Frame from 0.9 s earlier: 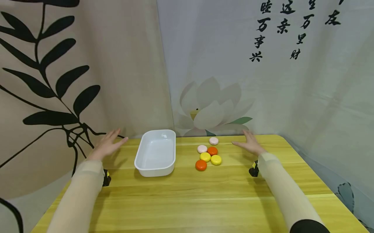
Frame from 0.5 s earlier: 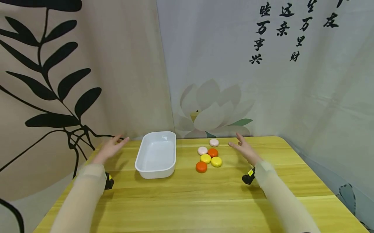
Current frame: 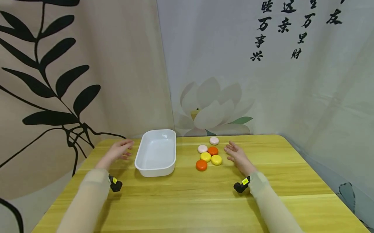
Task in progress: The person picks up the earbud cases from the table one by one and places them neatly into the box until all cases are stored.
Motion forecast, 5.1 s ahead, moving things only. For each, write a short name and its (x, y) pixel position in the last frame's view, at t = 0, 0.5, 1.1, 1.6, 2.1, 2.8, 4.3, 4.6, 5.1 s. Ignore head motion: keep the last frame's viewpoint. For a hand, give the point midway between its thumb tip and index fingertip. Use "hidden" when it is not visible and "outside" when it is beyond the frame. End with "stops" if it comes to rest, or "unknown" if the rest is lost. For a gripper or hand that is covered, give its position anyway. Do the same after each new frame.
yellow earbud case: (217, 160) (217, 160) (217, 160) (216, 159) (217, 157) (217, 158) (219, 157) (220, 156) (220, 153)
left hand: (130, 142) (133, 150) (135, 154) stops
right hand: (224, 144) (218, 154) (216, 157) (215, 157) (214, 155) (212, 156) (214, 155) (215, 154) (216, 151)

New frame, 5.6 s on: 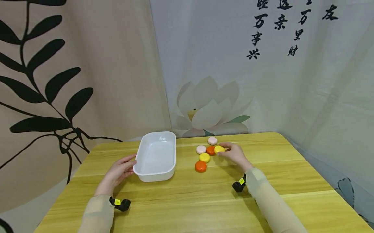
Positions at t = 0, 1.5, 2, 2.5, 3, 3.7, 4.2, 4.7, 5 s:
yellow earbud case: (220, 150) (214, 132) (213, 127) (208, 123) (201, 122) (193, 124) (189, 126) (186, 126) (183, 127)
right hand: (215, 149) (209, 132) (208, 126) (204, 122) (196, 122) (188, 124) (184, 126) (181, 126) (178, 128)

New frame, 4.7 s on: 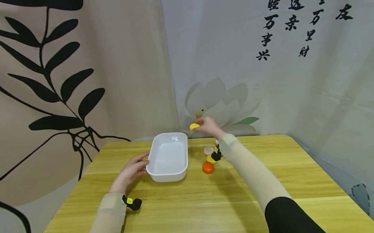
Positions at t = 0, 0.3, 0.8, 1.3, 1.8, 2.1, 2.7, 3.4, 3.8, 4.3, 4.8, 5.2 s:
yellow earbud case: (195, 126) (191, 128) (185, 127) (181, 130) (175, 129) (174, 129) (169, 131) (167, 132) (167, 135) (168, 137) stops
right hand: (189, 127) (186, 128) (181, 128) (177, 129) (171, 129) (170, 130) (165, 131) (162, 133) (163, 136) (164, 137) stops

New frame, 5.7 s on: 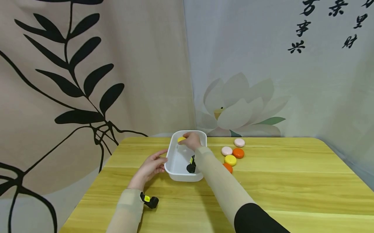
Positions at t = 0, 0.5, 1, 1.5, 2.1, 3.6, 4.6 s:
right hand: (178, 140) (177, 144) (177, 138) (196, 130) (232, 138) (234, 151) (233, 152)

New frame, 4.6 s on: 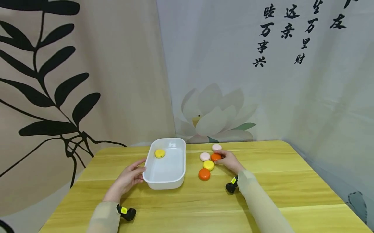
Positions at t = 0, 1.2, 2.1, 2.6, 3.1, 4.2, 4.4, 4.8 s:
orange earbud case: (216, 157) (217, 154) (221, 148) (223, 146) (223, 146) (226, 140) stops
right hand: (210, 156) (212, 153) (216, 147) (218, 145) (218, 145) (221, 140) (221, 138) (222, 137)

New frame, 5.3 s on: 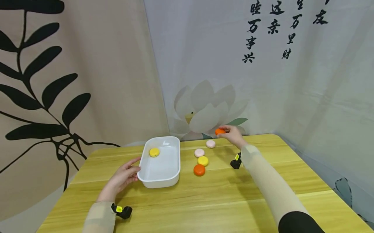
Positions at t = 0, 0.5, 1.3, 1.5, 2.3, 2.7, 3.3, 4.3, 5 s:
orange earbud case: (220, 131) (220, 129) (219, 128) (219, 127) (214, 125) (212, 124) (207, 125) (195, 128) (186, 128)
right hand: (215, 131) (215, 129) (213, 128) (213, 127) (209, 125) (207, 124) (201, 125) (189, 128) (181, 129)

